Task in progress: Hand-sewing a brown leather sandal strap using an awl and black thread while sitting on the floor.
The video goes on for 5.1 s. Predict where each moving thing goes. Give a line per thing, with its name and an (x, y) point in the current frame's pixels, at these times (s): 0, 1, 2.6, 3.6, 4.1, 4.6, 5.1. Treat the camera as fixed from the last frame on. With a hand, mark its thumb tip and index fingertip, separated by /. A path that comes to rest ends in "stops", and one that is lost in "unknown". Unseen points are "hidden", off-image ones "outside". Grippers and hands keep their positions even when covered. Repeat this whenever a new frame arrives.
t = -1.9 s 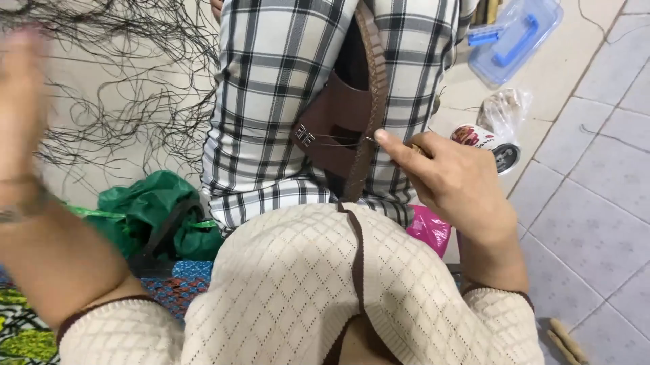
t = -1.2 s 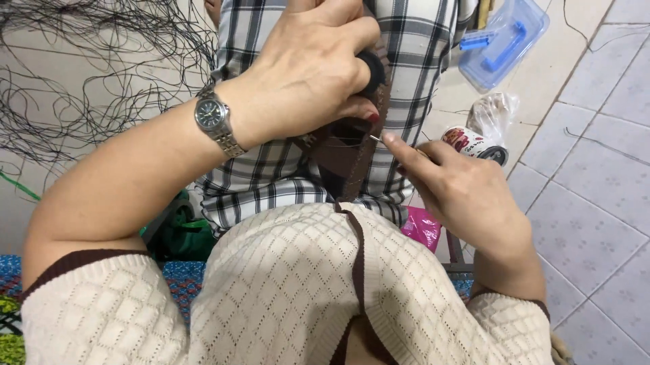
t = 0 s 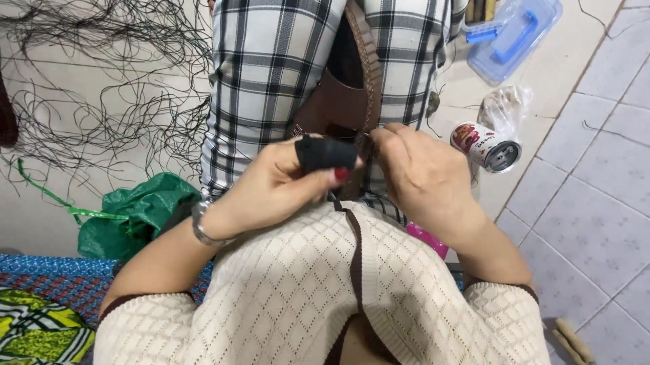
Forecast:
brown leather sandal: (345, 104) (345, 104) (345, 104) (345, 104) (345, 104) (346, 127) (337, 135)
wooden-handled awl: (398, 145) (436, 179) (530, 141) (421, 199) (417, 141) (415, 142) (389, 131)
black sewing thread: (350, 137) (380, 153) (415, 118) (254, 122) (325, 132) hidden hidden
left hand: (342, 187)/(363, 171) (330, 149)/(336, 137) (273, 144)/(275, 109) (124, 111)/(152, 96) (258, 52)/(187, 8) (375, 95)/(342, 76) (363, 94)/(325, 73)
right hand: (386, 152)/(376, 131) (402, 183)/(401, 141) (574, 106)/(576, 86) (396, 213)/(367, 199) (411, 147)/(378, 122) (422, 159)/(387, 115) (394, 145)/(364, 116)

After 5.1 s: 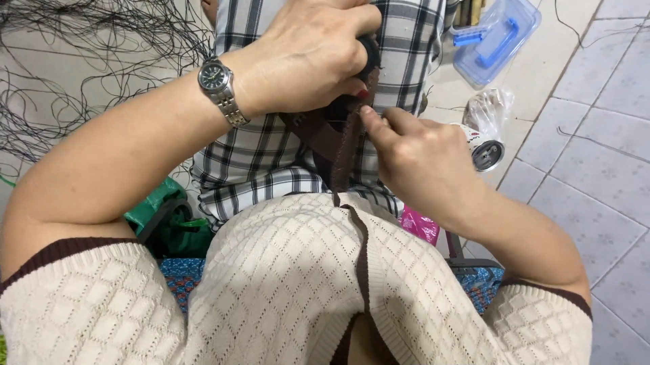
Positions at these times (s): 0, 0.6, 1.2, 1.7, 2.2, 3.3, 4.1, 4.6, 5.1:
brown leather sandal: (337, 127) (354, 91) stops
wooden-handled awl: (387, 124) (403, 124) (392, 123) (404, 133) (432, 154) (454, 137) (427, 130) (410, 126) (413, 123)
black sewing thread: hidden (356, 131) (337, 116) (348, 136) (384, 143) (399, 129) (455, 101) (378, 112) (380, 108)
left hand: (362, 89)/(326, 66) (350, 140)/(323, 143) (331, 131)/(327, 117) (343, 148)/(344, 131) (349, 133)/(349, 119) (341, 125)/(332, 118) (106, 34)/(61, 45) (287, 155)/(270, 165) (308, 141)/(266, 154)
right hand: (392, 138)/(363, 109) (411, 121)/(394, 125) (405, 113)/(348, 93) (412, 135)/(362, 106) (395, 161)/(395, 130) (421, 140)/(424, 143) unknown

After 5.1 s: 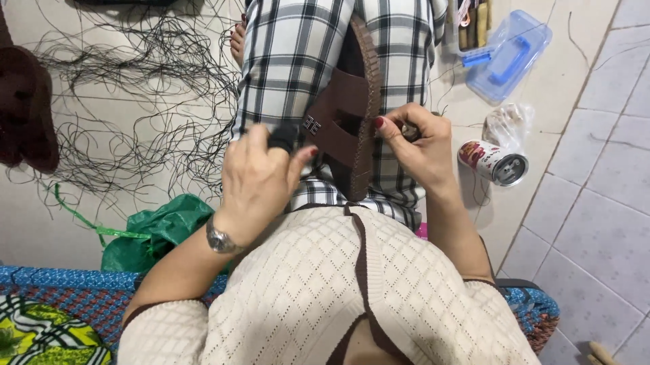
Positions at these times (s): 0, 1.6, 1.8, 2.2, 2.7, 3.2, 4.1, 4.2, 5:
brown leather sandal: (345, 108) (345, 108) (345, 108) (355, 103) (363, 116) (346, 107) stops
wooden-handled awl: (409, 130) (437, 132) (419, 121) (417, 119) (411, 116) (402, 120) (401, 105) (400, 112) (451, 156)
black sewing thread: (378, 119) (269, 142) (239, 137) (251, 141) (269, 148) (299, 159) (340, 153) (340, 155) (397, 127)
left hand: (311, 151)/(276, 165) (188, 144)/(189, 148) (92, 186)/(69, 195) (348, 182)/(337, 84) (368, 176)/(364, 82) (282, 168)/(261, 149) (334, 160)/(324, 149) (341, 156)/(330, 146) (289, 163)/(285, 148)
right hand: (375, 118)/(377, 125) (430, 147)/(412, 122) (411, 127)/(385, 106) (403, 130)/(374, 105) (403, 130)/(387, 112) (426, 117)/(410, 133) (388, 105)/(383, 107) (390, 109)/(412, 133) (406, 151)/(414, 129)

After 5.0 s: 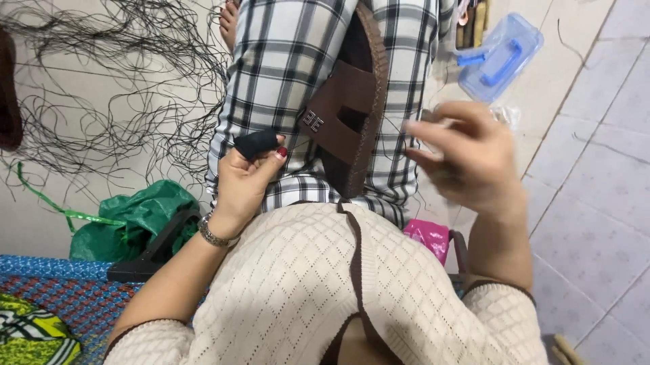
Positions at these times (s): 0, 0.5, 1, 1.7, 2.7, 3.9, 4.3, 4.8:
brown leather sandal: (350, 101) (350, 101) (350, 101) (350, 101) (362, 94) (358, 105) (349, 100) (349, 100)
wooden-handled awl: (452, 157) (415, 144) (415, 134) (417, 119) (423, 112) (417, 118) (424, 123) (409, 105)
black sewing thread: (397, 124) (396, 123) (431, 126) (373, 119) hidden hidden (317, 175) (337, 151)
left hand: (282, 156)/(279, 140) (281, 158)/(279, 142) (236, 140)/(219, 118) (280, 186)/(262, 195) (348, 180)/(360, 84) (351, 182)/(340, 79) (305, 185)/(312, 178) (329, 151)/(313, 143)
right hand: (406, 150)/(417, 127) (418, 127)/(404, 106) (593, 169)/(602, 150) (388, 114)/(386, 119) (410, 129)/(387, 106) (388, 117)/(384, 111) (325, 167)/(330, 151) (399, 97)/(399, 100)

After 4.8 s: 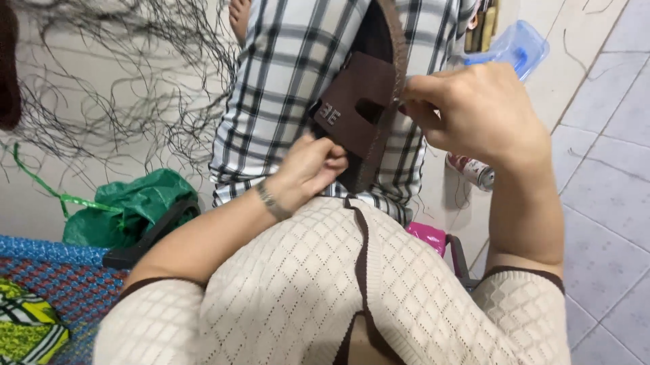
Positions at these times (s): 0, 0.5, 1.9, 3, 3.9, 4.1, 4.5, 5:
brown leather sandal: (363, 95) (363, 95) (363, 95) (363, 95) (392, 104) (382, 104) (370, 102) (370, 102)
wooden-handled awl: (427, 106) (500, 166) (506, 120) (468, 123) (440, 119) (437, 113) (426, 117) (444, 131)
black sewing thread: (345, 149) (424, 131) (426, 114) (259, 121) (284, 131) (290, 134) (307, 141) (335, 167)
left hand: (337, 149)/(323, 140) (320, 149)/(322, 149) (281, 150)/(278, 108) (200, 134)/(197, 122) (404, 151)/(388, 70) (397, 157)/(383, 70) (305, 141)/(283, 112) (326, 178)/(330, 170)
right hand: (416, 98)/(414, 101) (480, 160)/(464, 154) (532, 91)/(544, 72) (455, 99)/(456, 70) (455, 132)/(418, 89) (416, 119)/(400, 100) (440, 111)/(422, 124) (344, 169)/(349, 170)

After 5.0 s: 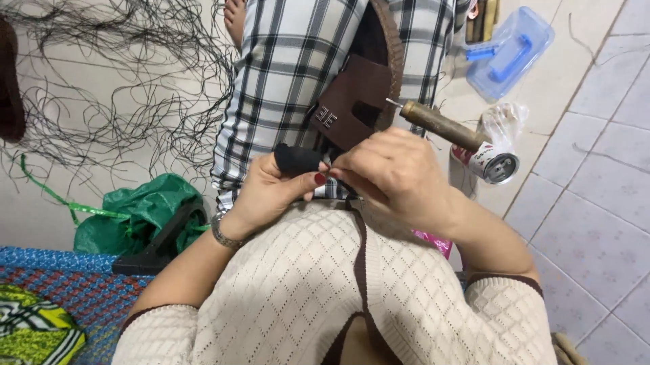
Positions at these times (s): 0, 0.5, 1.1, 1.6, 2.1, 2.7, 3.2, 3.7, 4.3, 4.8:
brown leather sandal: (361, 93) (361, 93) (361, 93) (361, 93) (361, 93) (361, 93) (361, 93) (378, 90) (377, 97) (374, 102)
wooden-handled awl: (439, 125) (414, 88) (483, 136) (438, 129) (451, 118) (470, 102) (486, 107) (447, 100) (435, 100) (413, 108)
black sewing thread: (329, 165) (346, 150) (420, 107) (411, 112) (459, 98) (409, 106) (259, 127) hidden hidden hidden
left hand: (321, 177)/(325, 167) (338, 149)/(321, 138) (266, 143)/(256, 124) (269, 145)/(261, 129) (194, 139)/(186, 107) (302, 151)/(269, 151) (165, 102)/(141, 120) (361, 173)/(379, 57) (400, 148)/(386, 54) (396, 152)/(367, 67)
right hand: (336, 168)/(343, 168) (410, 92)/(400, 97) (420, 143)/(460, 94) (432, 108)/(422, 86) outside (446, 101)/(435, 114) (486, 93)/(476, 64) (428, 115)/(403, 91) (427, 122)/(393, 84) (401, 100)/(389, 85)

